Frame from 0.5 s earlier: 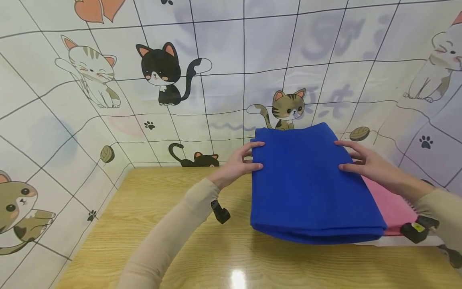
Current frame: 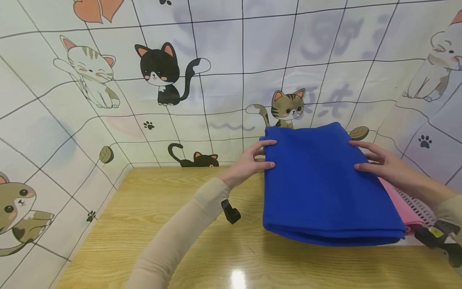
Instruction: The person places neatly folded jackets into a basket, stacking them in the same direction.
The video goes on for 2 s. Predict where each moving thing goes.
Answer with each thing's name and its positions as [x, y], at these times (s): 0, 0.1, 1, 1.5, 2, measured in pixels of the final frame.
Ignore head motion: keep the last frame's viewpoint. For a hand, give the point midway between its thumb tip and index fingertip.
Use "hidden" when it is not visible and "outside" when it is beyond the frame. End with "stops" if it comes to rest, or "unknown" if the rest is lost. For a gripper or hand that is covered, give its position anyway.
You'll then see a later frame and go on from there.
folded blue jacket: [323, 184] [327, 185] [359, 185] [380, 182] [393, 180]
left hand: [280, 153] [283, 152] [311, 150] [332, 150] [348, 158]
right hand: [356, 152] [359, 152] [385, 150] [405, 146] [409, 143]

